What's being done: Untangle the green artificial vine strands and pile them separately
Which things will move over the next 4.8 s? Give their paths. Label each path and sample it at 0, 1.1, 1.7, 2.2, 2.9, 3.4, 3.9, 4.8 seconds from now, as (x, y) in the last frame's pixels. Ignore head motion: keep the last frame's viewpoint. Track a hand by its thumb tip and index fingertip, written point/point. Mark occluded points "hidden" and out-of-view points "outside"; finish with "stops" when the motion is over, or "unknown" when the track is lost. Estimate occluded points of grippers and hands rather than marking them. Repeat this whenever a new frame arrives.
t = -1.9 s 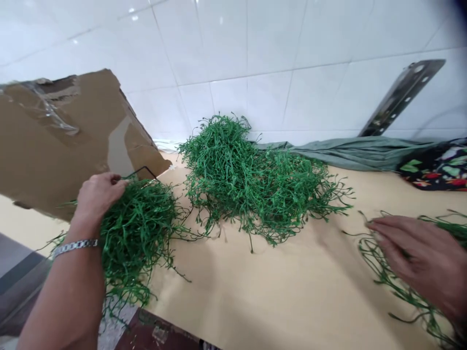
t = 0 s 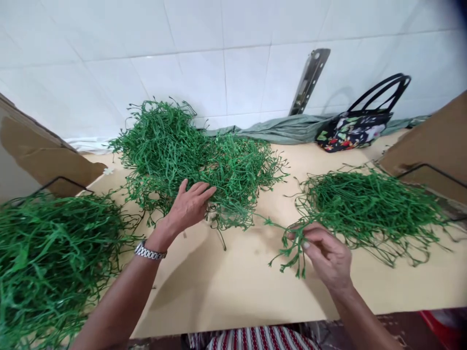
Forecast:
small tangle of green vine strands: (292, 245) (260, 241) (285, 230) (291, 230) (272, 233) (266, 242) (254, 267) (259, 265)
left hand: (205, 201)/(218, 190) (225, 230)/(237, 219) (239, 244)/(245, 237) (214, 211)/(224, 212) (253, 246)/(251, 246) (241, 240)/(236, 235) (254, 245)/(259, 236) (252, 248)/(260, 238)
right hand: (300, 242)/(300, 245) (256, 231)/(253, 238) (283, 212)/(278, 212) (297, 226)/(293, 221) (272, 260)/(268, 260) (254, 280)/(247, 265) (255, 252)/(252, 238) (269, 229)/(267, 229)

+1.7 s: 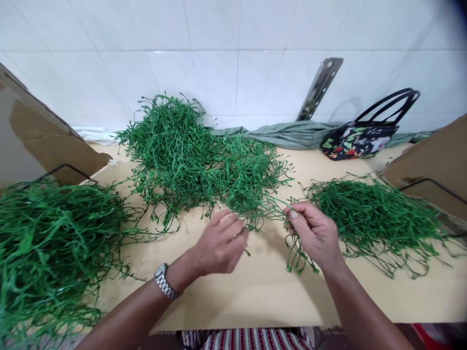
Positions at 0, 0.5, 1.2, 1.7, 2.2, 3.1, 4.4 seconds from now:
small tangle of green vine strands: (292, 233) (299, 233) (279, 236) (272, 244) (260, 267) (265, 266) (265, 266)
left hand: (244, 244)/(250, 238) (219, 210)/(229, 211) (259, 247)/(257, 246) (248, 240)/(243, 234) (261, 246)/(266, 237) (258, 248)/(267, 240) (262, 258)/(264, 254)
right hand: (292, 215)/(286, 215) (306, 230)/(302, 224) (277, 262)/(274, 262) (257, 281)/(251, 265) (261, 252)/(259, 239) (277, 231)/(274, 231) (272, 251)/(264, 240)

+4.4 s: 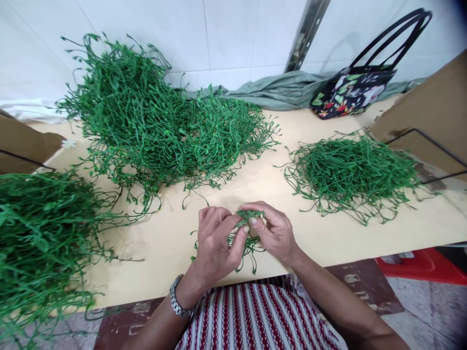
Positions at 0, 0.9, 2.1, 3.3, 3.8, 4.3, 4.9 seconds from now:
small tangle of green vine strands: (244, 233) (237, 228) (233, 239) (232, 246) (229, 244) (238, 220) (235, 221)
left hand: (242, 226)/(244, 223) (236, 222)/(240, 218) (234, 219)/(239, 224) (237, 218)/(240, 228) (229, 214)/(231, 219) (241, 207)/(245, 196) (241, 213)/(245, 218)
right hand: (251, 219)/(242, 209) (247, 224)/(238, 212) (240, 220)/(236, 219) (248, 201)/(248, 208) (262, 186)/(261, 192) (249, 203)/(253, 210) (248, 214)/(244, 211)

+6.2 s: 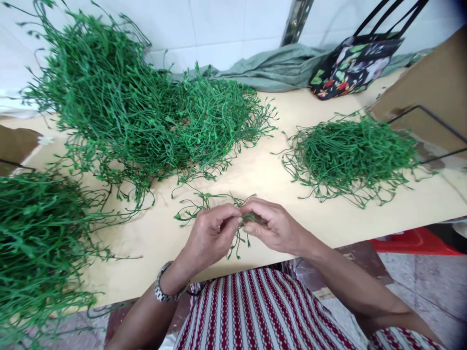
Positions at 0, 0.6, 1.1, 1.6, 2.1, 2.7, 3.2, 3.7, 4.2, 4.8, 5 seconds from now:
small tangle of green vine strands: (230, 216) (229, 217) (221, 212) (208, 209) stops
green artificial vine strand: hidden hidden hidden (243, 229) (246, 229) (244, 231) (246, 234) (250, 240) (251, 229) (248, 234) (242, 234)
left hand: (240, 219)/(243, 228) (239, 218)/(241, 224) (241, 218)/(240, 224) (239, 221)/(240, 226) (234, 227)/(239, 235) (235, 225)/(238, 233) (240, 235)/(243, 239) (236, 242)/(241, 250) (235, 240)/(238, 245) (233, 232)/(244, 228) (237, 232)/(240, 231)
right hand: (243, 224)/(242, 223) (245, 219)/(239, 218) (242, 225)/(240, 225) (240, 227)/(241, 226) (238, 234)/(242, 231) (241, 231)/(240, 231) (242, 233)/(247, 237) (241, 244)/(248, 245) (252, 231)/(252, 237) (239, 228)/(236, 237) (236, 234)/(242, 243)

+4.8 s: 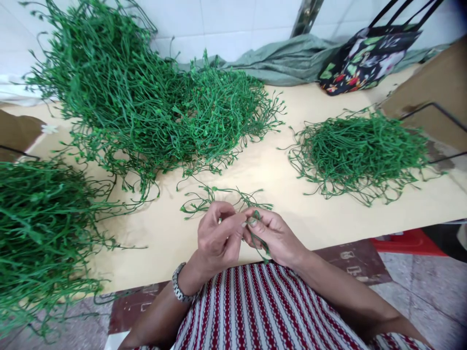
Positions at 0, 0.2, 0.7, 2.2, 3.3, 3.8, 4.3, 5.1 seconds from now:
small tangle of green vine strands: (217, 199) (217, 199) (217, 199) (217, 199) (217, 199) (217, 199) (217, 199) (229, 209)
green artificial vine strand: (255, 226) (250, 225) (247, 231) (243, 230) (378, 136) (397, 118) hidden hidden
left hand: (240, 224)/(253, 220) (245, 224)/(248, 222) (243, 226)/(237, 233) (236, 225)/(236, 236) unknown
right hand: (248, 219)/(243, 229) (244, 225)/(249, 235) (246, 237)/(248, 244) (245, 231)/(245, 237) (367, 134)/(352, 137) (383, 117)/(387, 112) (259, 190)/(254, 180) (255, 187)/(255, 189)

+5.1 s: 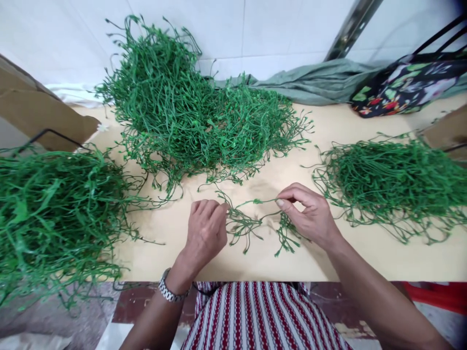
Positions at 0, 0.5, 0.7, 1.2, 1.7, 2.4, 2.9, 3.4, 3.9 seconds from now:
small tangle of green vine strands: (254, 221) (274, 239) (269, 236) (223, 239) stops
green artificial vine sprig: hidden hidden hidden (278, 212) (283, 212) (283, 224) (279, 225) (274, 224) (274, 229)
left hand: (222, 214)/(229, 211) (259, 216)/(274, 202) (253, 212)/(264, 210) (249, 208)/(257, 209) (272, 217)/(281, 221) (281, 221)/(285, 227) (281, 225)/(285, 223) (270, 224)/(274, 229) (266, 230)/(266, 242)
right hand: (278, 202)/(278, 204) (264, 209)/(258, 194) (284, 204)/(277, 192) (292, 223)/(286, 217) (303, 208)/(294, 203) (282, 227)/(278, 212) (287, 222)/(281, 218) (285, 224)/(279, 227) (280, 232)/(282, 239)

